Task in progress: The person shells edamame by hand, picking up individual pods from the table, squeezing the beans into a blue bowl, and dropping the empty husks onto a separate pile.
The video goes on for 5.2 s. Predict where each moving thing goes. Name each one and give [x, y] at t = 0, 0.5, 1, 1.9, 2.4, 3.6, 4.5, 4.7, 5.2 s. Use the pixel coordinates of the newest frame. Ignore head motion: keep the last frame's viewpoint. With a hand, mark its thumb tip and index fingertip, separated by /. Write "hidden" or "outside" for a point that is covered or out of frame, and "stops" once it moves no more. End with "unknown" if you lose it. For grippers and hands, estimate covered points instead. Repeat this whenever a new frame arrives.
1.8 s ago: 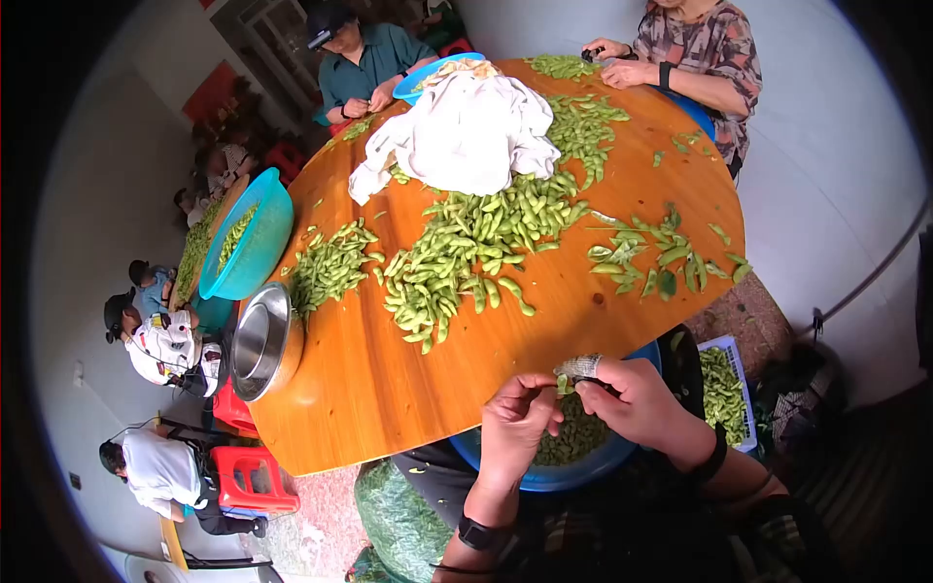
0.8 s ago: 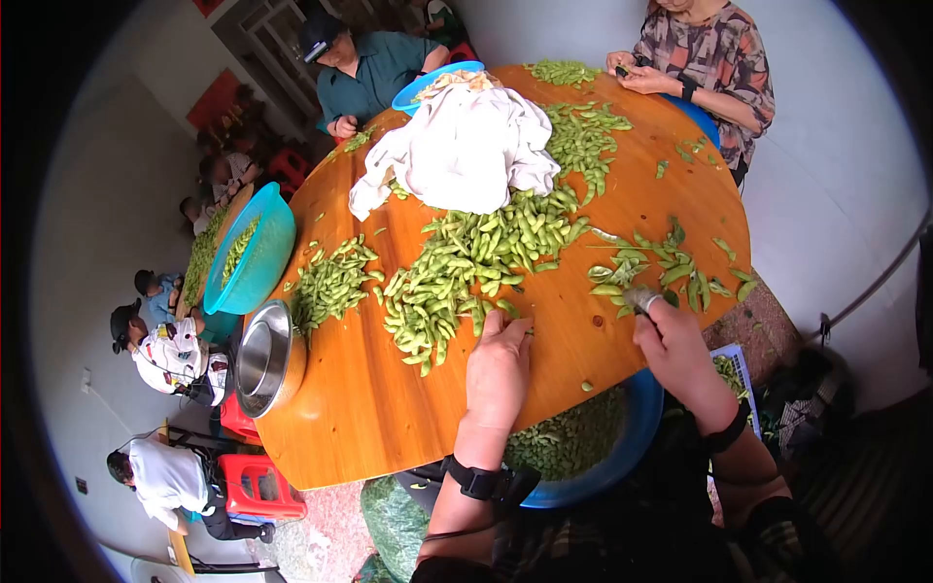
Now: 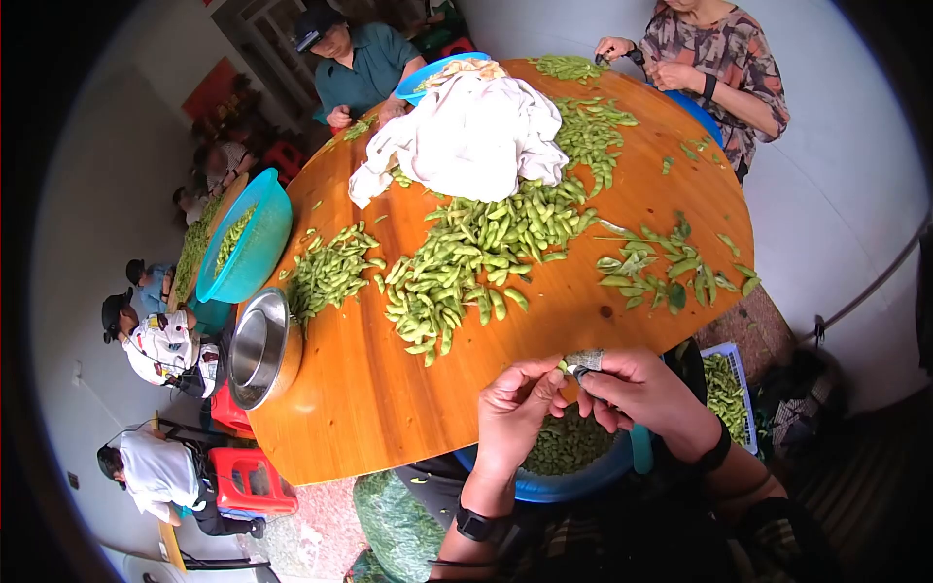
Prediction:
small knife with teal handle: [640, 442] [632, 451] [619, 448] hidden hidden hidden [698, 371] [698, 370] [633, 443]
green edamame pod: [563, 367] [562, 376] [549, 372] [627, 301] hidden hidden hidden hidden hidden
green edamame pod: [516, 297] [516, 297] [516, 297] [517, 293] [565, 345] [542, 380] [651, 284] hidden hidden
green edamame pod: hidden hidden hidden hidden [495, 299] [495, 299] [495, 299] [509, 315] [547, 359]
left hand: [556, 377]/[559, 360] [543, 383]/[553, 367] [547, 372]/[535, 366] [502, 309]/[512, 288] [556, 365]/[562, 334] [541, 399]/[544, 356] [525, 338]/[513, 346] [504, 298]/[490, 305] [548, 378]/[540, 348]
right hand: [587, 380]/[579, 394] [580, 386]/[569, 392] [566, 381]/[561, 389] [637, 316]/[637, 319] [584, 363]/[583, 378] [568, 393]/[556, 379] [667, 291]/[671, 302] [671, 286]/[681, 304] [578, 377]/[571, 391]

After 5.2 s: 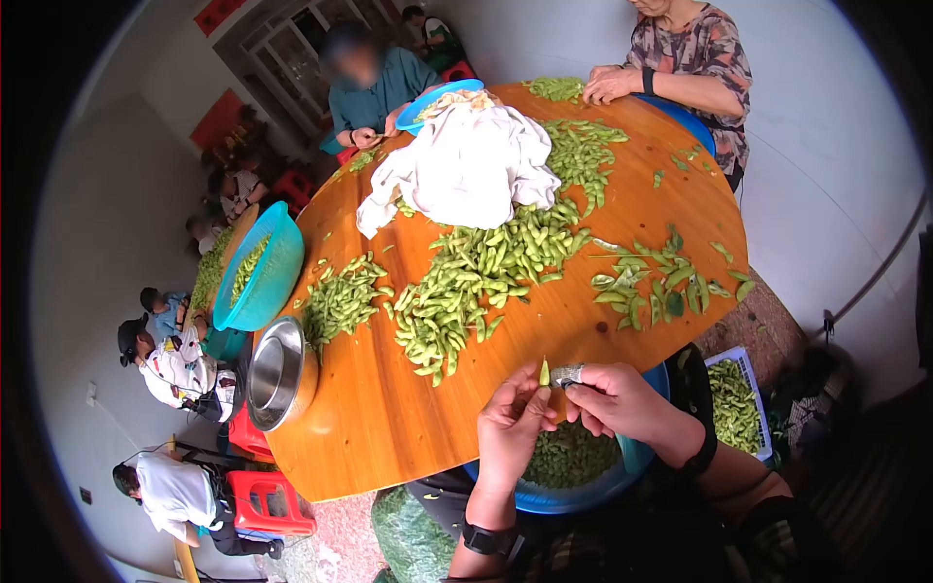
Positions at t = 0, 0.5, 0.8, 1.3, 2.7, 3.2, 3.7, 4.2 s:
small knife with teal handle: [628, 450] [632, 479] [630, 483] [628, 474] hidden hidden [627, 462] [695, 368]
green edamame pod: [545, 375] [557, 407] [560, 413] [555, 409] hidden hidden hidden hidden
green edamame pod: hidden hidden hidden hidden [541, 393] [536, 401] [558, 383] [659, 284]
left hand: [545, 392]/[537, 365] [560, 419]/[555, 400] [565, 429]/[564, 413] [546, 418]/[552, 394] [543, 406]/[544, 378] [528, 403]/[537, 385] [540, 426]/[546, 412] [481, 294]/[479, 273]
right hand: [572, 390]/[566, 404] [576, 424]/[580, 441] [577, 426]/[579, 441] [574, 415]/[572, 427] [551, 406]/[545, 408] [555, 413]/[549, 409] [576, 394]/[563, 380] [671, 289]/[672, 300]

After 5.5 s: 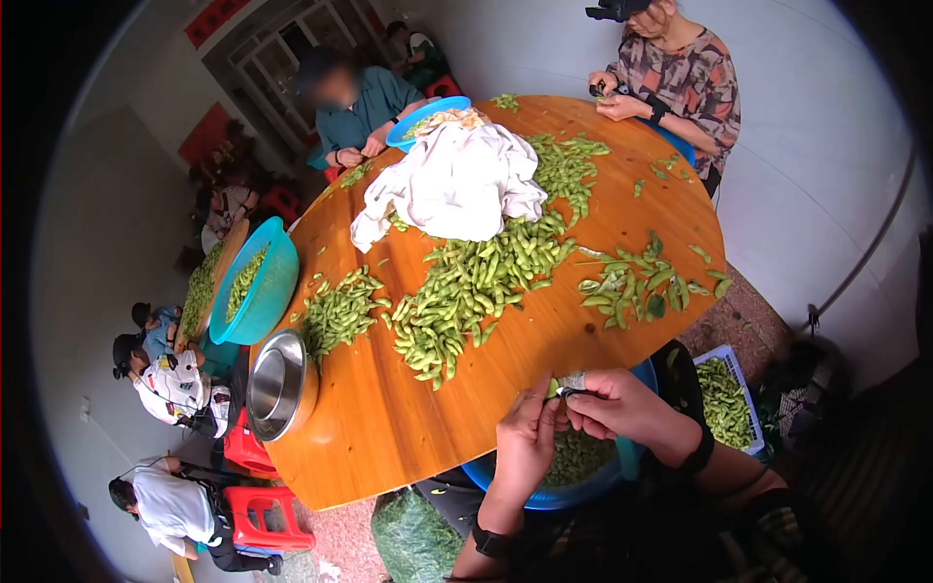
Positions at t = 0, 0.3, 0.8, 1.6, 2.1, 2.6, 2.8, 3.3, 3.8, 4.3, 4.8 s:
small knife with teal handle: [627, 453] [625, 461] [634, 454] [688, 362] [654, 390] [607, 423] [606, 430] [609, 434] [609, 430] [646, 353] [668, 341]
green edamame pod: [553, 388] [548, 393] [555, 402] [637, 282] hidden hidden hidden hidden hidden hidden hidden
green edamame pod: hidden hidden hidden hidden [499, 344] [505, 369] [510, 380] [527, 377] [528, 378] [596, 276] hidden
left hand: [556, 405]/[551, 376] [549, 409]/[542, 378] [544, 409]/[554, 387] [562, 421]/[562, 420] [493, 359]/[487, 350] [513, 374]/[504, 360] [518, 390]/[505, 362] [529, 388]/[520, 358] [521, 380]/[529, 359] [532, 432]/[536, 415] [526, 388]/[525, 379]
right hand: [571, 400]/[573, 415] [566, 412]/[567, 424] [575, 407]/[565, 410] [648, 290]/[649, 296] [595, 335]/[591, 326] [540, 382]/[534, 384] [538, 385]/[536, 392] [543, 387]/[548, 398] [542, 383]/[534, 386] [610, 282]/[603, 286] [635, 275]/[635, 286]

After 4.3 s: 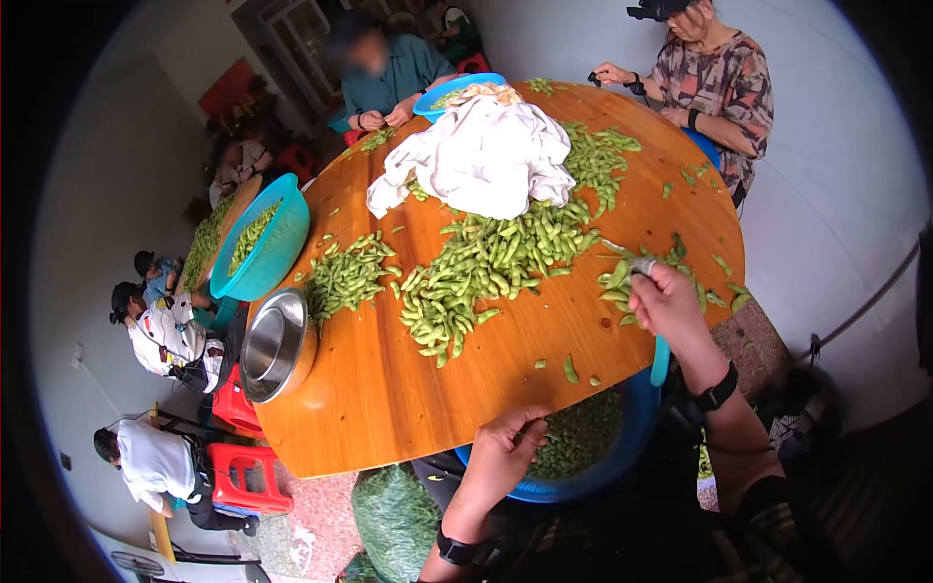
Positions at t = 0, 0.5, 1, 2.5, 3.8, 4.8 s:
small knife with teal handle: [660, 357] [682, 347] [686, 357] [719, 400] [608, 369] [605, 383]
green edamame pod: [570, 369] [570, 369] [569, 377] [697, 295] hidden hidden
left hand: [536, 423]/[542, 406] [534, 376]/[534, 367] [566, 386]/[572, 373] [574, 379]/[577, 365] [544, 301]/[551, 276] [539, 300]/[550, 298]
right hand: [634, 279]/[626, 282] [657, 276]/[656, 287] [654, 291]/[648, 298] [699, 327]/[700, 336] [563, 304]/[555, 309] [560, 309]/[553, 311]

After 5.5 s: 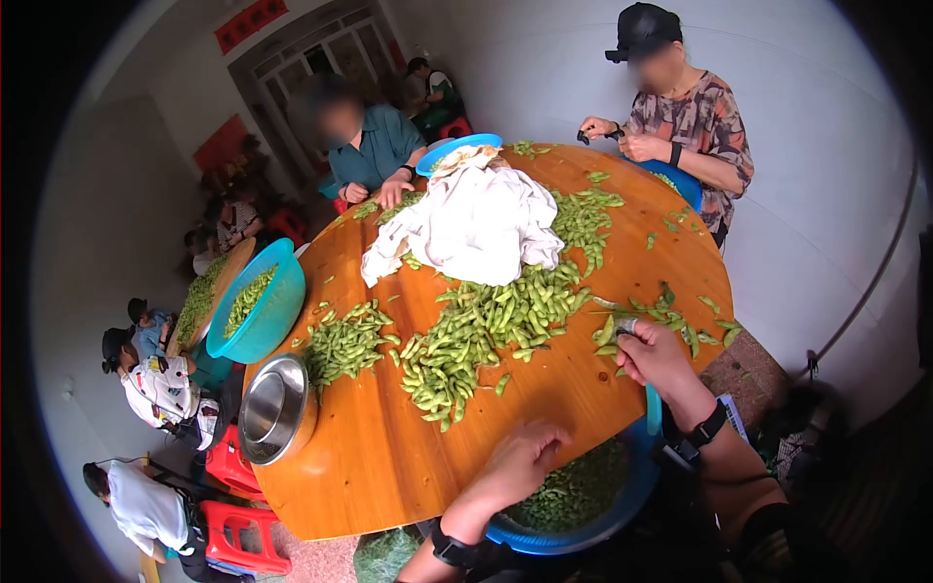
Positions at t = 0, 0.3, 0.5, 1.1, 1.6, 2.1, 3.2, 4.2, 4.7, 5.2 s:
small knife with teal handle: [653, 407] [662, 405] [664, 406] [628, 449] [624, 465] [620, 469] hidden [673, 412] [637, 453] [623, 468]
green edamame pod: hidden hidden hidden [555, 389] [548, 408] [546, 413] [543, 420] [630, 330] hidden hidden
green edamame pod: hidden hidden hidden [500, 387] [500, 387] [500, 387] [500, 387] [500, 387] [525, 394] [548, 414]
left hand: [554, 445]/[567, 437] [536, 356]/[541, 340] [520, 350]/[524, 340] [545, 396]/[545, 377] [549, 420]/[543, 388] [539, 422]/[546, 401] [533, 421]/[540, 413] [582, 475]/[597, 453] [522, 399]/[521, 391] [548, 425]/[547, 408]
right hand: [620, 337]/[616, 344] [630, 340]/[631, 351] [631, 340]/[630, 350] [570, 398]/[561, 404] [565, 418]/[559, 425] [565, 419]/[557, 424] [560, 429]/[548, 417] [633, 350]/[634, 343] [582, 402]/[572, 404] [567, 424]/[552, 421]

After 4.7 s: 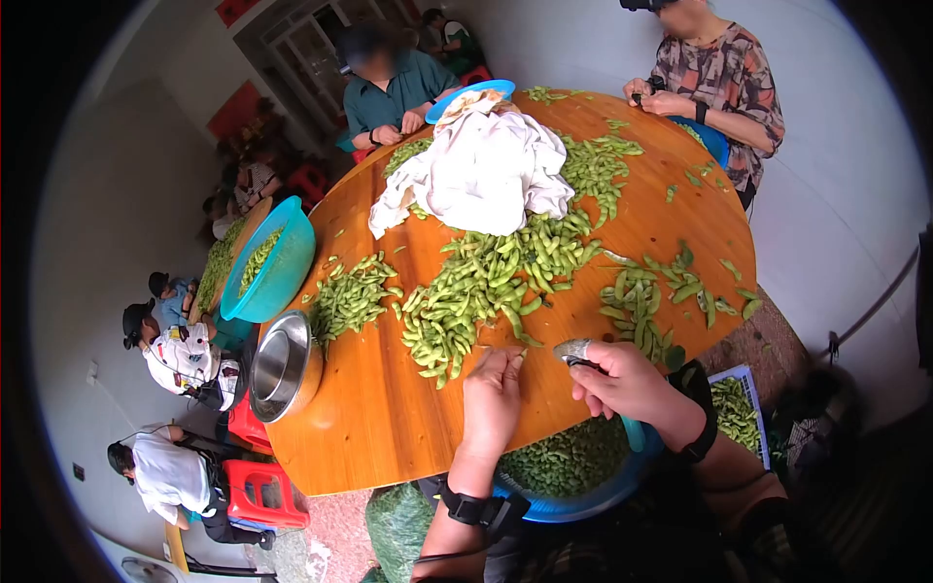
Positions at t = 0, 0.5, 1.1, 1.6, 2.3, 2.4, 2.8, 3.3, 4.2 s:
small knife with teal handle: [633, 431] [616, 446] [619, 451] [628, 448] [636, 449] [637, 449] [641, 450] [633, 446] [631, 448]
green edamame pod: [520, 354] [541, 379] [545, 388] [546, 385] [646, 311] hidden hidden hidden hidden
green edamame pod: [529, 341] [529, 341] [529, 341] [529, 341] [529, 341] [532, 341] [548, 362] [544, 372] [554, 389]
left hand: [517, 360]/[516, 351] [540, 391]/[541, 372] [544, 398]/[543, 382] [537, 384]/[546, 370] [528, 375]/[533, 363] [521, 345]/[526, 335] [548, 365]/[545, 348] [550, 383]/[545, 360] [541, 389]/[553, 370]
right hand: [578, 368]/[568, 369] [560, 392]/[545, 386] [561, 398]/[550, 395] [565, 392]/[552, 386] [655, 322]/[662, 324] [647, 332]/[648, 328] [572, 381]/[579, 380] [573, 389]/[572, 398] [575, 393]/[559, 391]

